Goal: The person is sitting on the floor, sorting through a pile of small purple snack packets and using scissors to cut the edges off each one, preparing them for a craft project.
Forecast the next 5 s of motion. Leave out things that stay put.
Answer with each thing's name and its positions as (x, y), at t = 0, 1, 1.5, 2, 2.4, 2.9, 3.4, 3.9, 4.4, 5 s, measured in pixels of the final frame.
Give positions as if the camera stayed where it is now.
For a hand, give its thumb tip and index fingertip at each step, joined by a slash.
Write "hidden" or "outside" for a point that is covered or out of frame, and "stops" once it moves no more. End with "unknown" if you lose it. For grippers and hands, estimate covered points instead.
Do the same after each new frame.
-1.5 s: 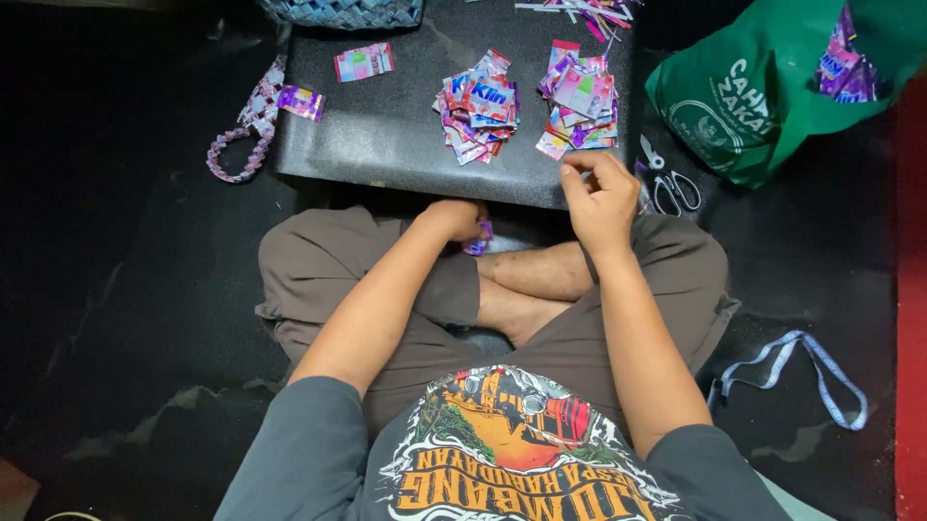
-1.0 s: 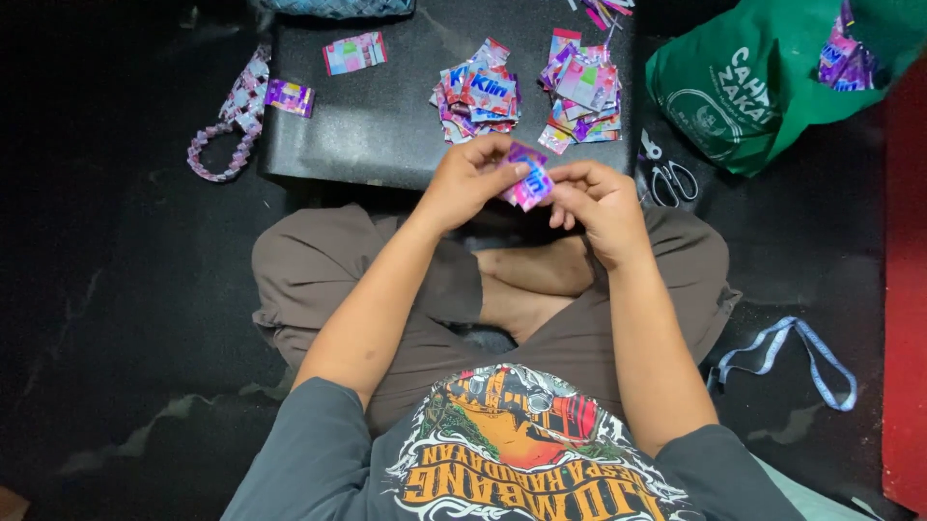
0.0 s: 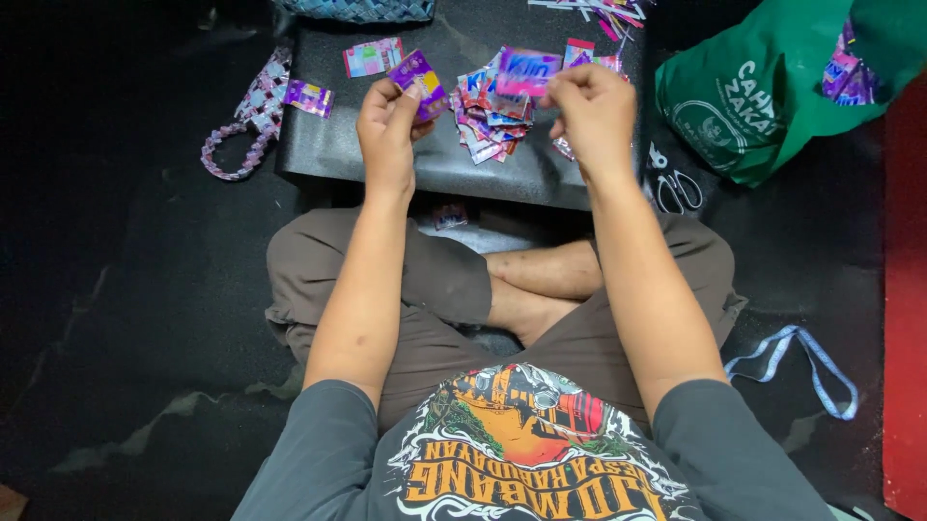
purple Klin logo wrapper piece: (527, 72) (502, 102) (502, 102) (502, 102) (502, 102) (502, 102) (502, 102) (502, 102) (502, 102) hidden
purple and yellow wrapper piece: (419, 84) (621, 68) (608, 86) stops
pink Klin logo wrapper piece: (450, 217) (450, 217) (450, 217) (445, 223) (445, 219) (467, 227) (524, 150) (521, 157) (530, 145) (508, 100)
pink and white wrapper piece: hidden hidden hidden hidden hidden hidden hidden hidden (501, 135) (435, 92)
pink wrapper piece with green patch: (372, 56) (372, 56) (394, 92) (400, 100) (401, 99) (410, 101) (400, 106) stops
left hand: (416, 89)/(411, 86) (379, 98)/(355, 63) (409, 101)/(389, 85) (403, 124)/(394, 92) (402, 125)/(396, 92) (414, 117)/(401, 82) (510, 147)/(506, 113) (511, 141)/(507, 123) (479, 119)/(484, 119) (400, 88)/(406, 87)
right hand: (553, 86)/(551, 84) (636, 81)/(636, 94) (497, 242)/(492, 235) (442, 206)/(451, 193) (448, 202)/(448, 193) (480, 232)/(477, 199) (536, 147)/(544, 119) (532, 145)/(541, 122) (552, 143)/(548, 144) (542, 82)/(551, 58)

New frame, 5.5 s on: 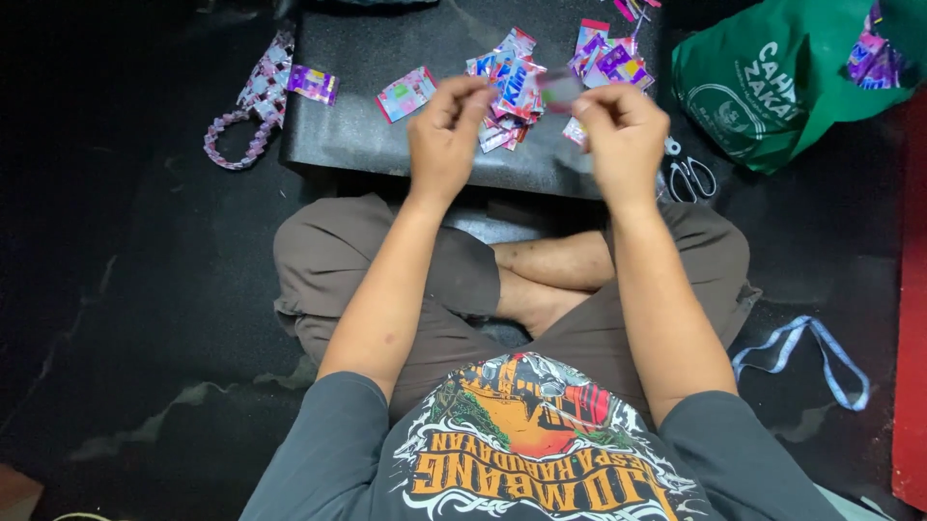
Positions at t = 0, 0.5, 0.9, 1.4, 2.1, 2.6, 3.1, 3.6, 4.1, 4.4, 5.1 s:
pink and white wrapper piece: (561, 91) (616, 80) (616, 80) (616, 80) (616, 80) hidden hidden hidden hidden hidden hidden
pink wrapper piece with green patch: (406, 94) (421, 95) (421, 95) (417, 98) (641, 25) (579, 127) (552, 150) (578, 164) (630, 69) (616, 70) (627, 75)
pink Klin logo wrapper piece: hidden hidden hidden (433, 108) (424, 104) (414, 103) (462, 81) (518, 89) stops
purple and yellow wrapper piece: (311, 82) (311, 82) (311, 82) (311, 82) (311, 82) (311, 82) (311, 82) (311, 82) (310, 84) (310, 84) (526, 121)
left hand: (480, 98)/(482, 87) (423, 113)/(394, 72) (415, 113)/(407, 95) (418, 105)/(405, 73) (429, 117)/(398, 91) (406, 118)/(394, 88) (451, 93)/(454, 89) (494, 78)/(489, 76) (350, 40)/(346, 30) (290, 81)/(273, 84) (531, 134)/(512, 100)
right hand: (583, 107)/(582, 104) (652, 80)/(658, 80) (578, 99)/(575, 91) (496, 97)/(492, 92) (664, 26)/(672, 21) (601, 83)/(601, 75) (545, 156)/(546, 143) (597, 171)/(589, 164) (663, 77)/(653, 65) (613, 105)/(608, 94) (557, 130)/(556, 115)

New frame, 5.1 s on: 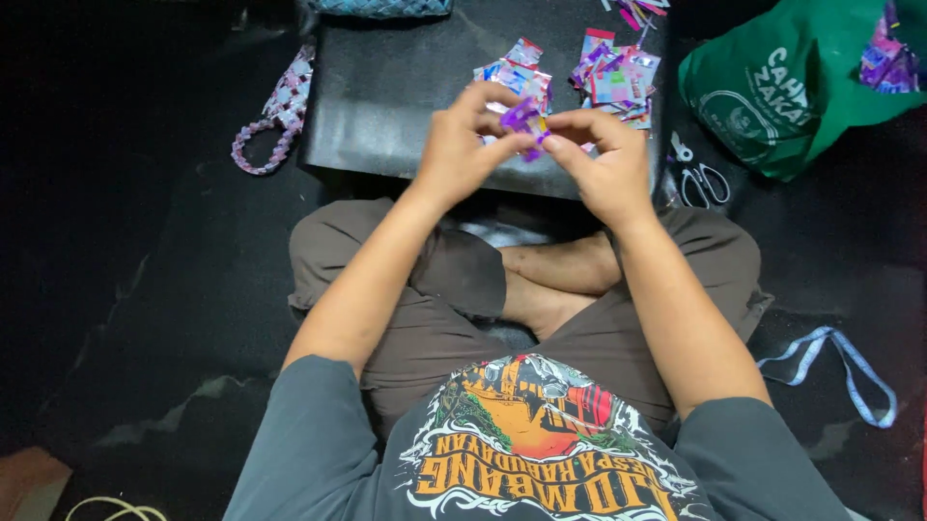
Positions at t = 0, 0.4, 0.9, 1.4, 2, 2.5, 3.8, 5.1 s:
purple and yellow wrapper piece: (526, 124) (624, 65) stops
pile of Klin logo wrapper pieces: (514, 81) (512, 99) (511, 101) (502, 107) (502, 97) (506, 106) (469, 65) (481, 73)
left hand: (530, 137)/(513, 104) (529, 126)/(499, 26) (513, 166)/(496, 50) (505, 147)/(477, 61) (506, 125)/(476, 54) (506, 136)/(485, 73) (471, 82)/(446, 32) (473, 96)/(461, 49)
right hand: (556, 132)/(555, 119) (646, 55)/(645, 50) (523, 78)/(532, 17) (483, 103)/(493, 48) (502, 104)/(514, 58) (501, 120)/(518, 78) (498, 69)/(500, 33) (502, 91)/(522, 30)

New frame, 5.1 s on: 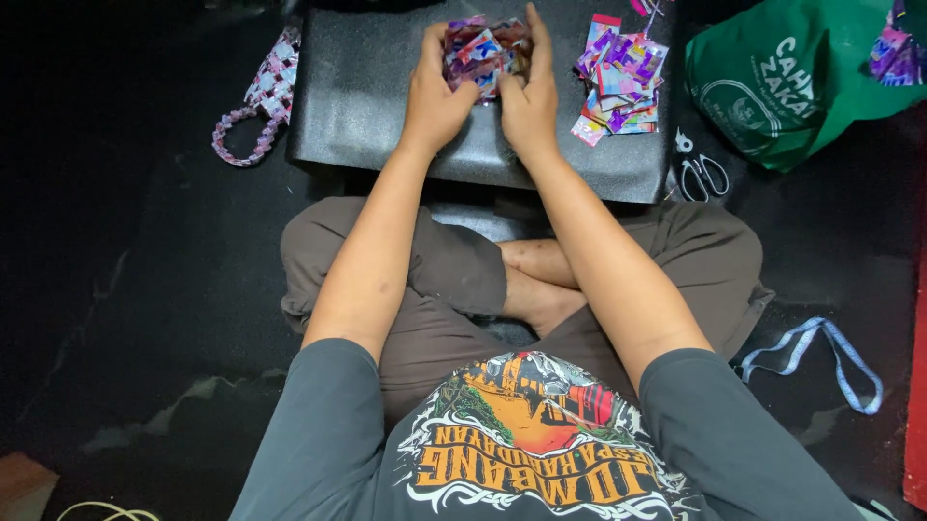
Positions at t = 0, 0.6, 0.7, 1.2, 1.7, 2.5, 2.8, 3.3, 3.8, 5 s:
pile of Klin logo wrapper pieces: (485, 55) (460, 57) (422, 63) (243, 177) (270, 213) (268, 198) stops
pile of purple and pink wrapper pieces: (620, 80) (620, 80) (620, 80) (620, 80) (620, 80) (620, 80) (620, 80) (620, 72) (605, 81) (592, 51)
left hand: (476, 80)/(464, 28) (458, 78)/(449, 50) (421, 83)/(410, 59) (254, 190)/(243, 182) (273, 216)/(263, 218) (208, 147)/(195, 151) (473, 58)/(440, 8) (605, 138)/(618, 6) (598, 129)/(578, 18) (582, 73)/(581, 23)
right hand: (506, 75)/(530, 9) (471, 68)/(487, 43) (433, 71)/(446, 45) (245, 120)/(237, 100) (259, 179)/(253, 176) (270, 107)/(255, 78) (575, 17)/outside (630, 64)/(655, 32) (605, 89)/(628, 31) (601, 68)/(614, 4)

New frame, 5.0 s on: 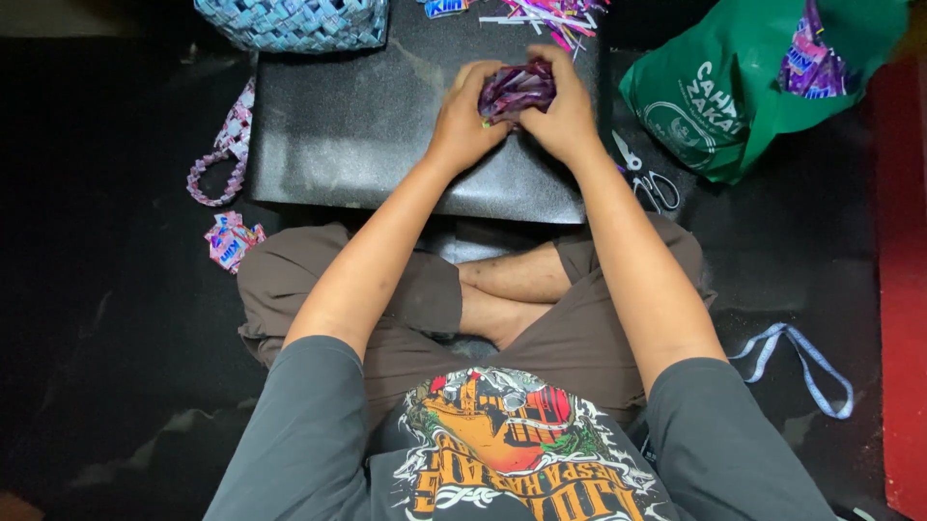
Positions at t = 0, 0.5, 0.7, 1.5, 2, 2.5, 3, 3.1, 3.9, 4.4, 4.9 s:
pile of purple and pink wrapper pieces: (516, 93) (509, 105) (510, 106) (499, 97) (216, 163) (194, 306) (250, 302) (253, 303) (230, 318) stops
left hand: (512, 112)/(505, 68) (518, 127)/(500, 56) (514, 129)/(499, 56) (489, 110)/(485, 72) (231, 174)/(212, 148) (208, 297)/(193, 292) (253, 310)/(242, 308) (254, 312)/(240, 309) (168, 300)/(148, 313) (354, 142)/(317, 115) (550, 118)/(532, 81)
right hand: (528, 107)/(531, 50) (522, 124)/(514, 55) (526, 119)/(531, 50) (507, 117)/(513, 74) (256, 169)/(220, 132) (201, 293)/(199, 280) (270, 277)/(282, 265) (272, 277)/(283, 264) (211, 252)/(214, 248) (462, 144)/(466, 124) (730, 137)/(738, 122)

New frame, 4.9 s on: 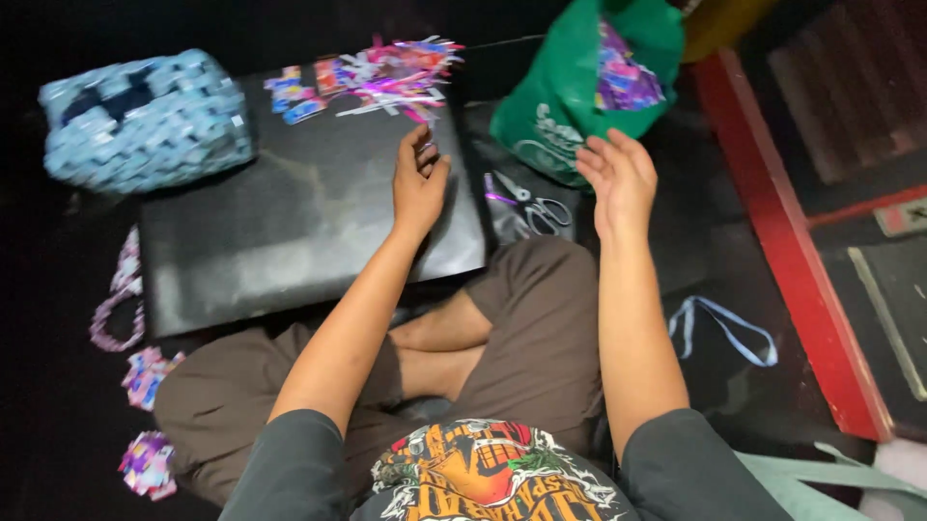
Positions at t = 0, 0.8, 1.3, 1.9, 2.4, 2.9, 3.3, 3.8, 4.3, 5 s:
whole purple Klin packet: hidden (651, 78) (554, 83) (380, 154) (372, 151) (358, 151) (356, 149) (337, 151) (343, 153) (344, 154)
black and white scissors: (532, 204) (532, 204) (532, 204) (551, 191) (553, 183) (548, 173) (432, 216) (390, 226) stops
left hand: (445, 158)/(421, 128) (509, 138)/(503, 116) (473, 122)/(485, 112) (374, 161)/(363, 147) (379, 163)/(359, 141) (359, 159)/(349, 147) (372, 166)/(348, 143) (353, 168)/(329, 140) (358, 170)/(333, 138) (360, 172)/(336, 141)
right hand: (606, 146)/(609, 132) (637, 103)/(653, 98) (585, 71)/(595, 68) (572, 181)/(580, 181) (565, 203)/(582, 176) (551, 189)/(560, 169) (423, 248)/(430, 207) (390, 256)/(395, 225) (384, 252)/(394, 223) (383, 248)/(394, 227)

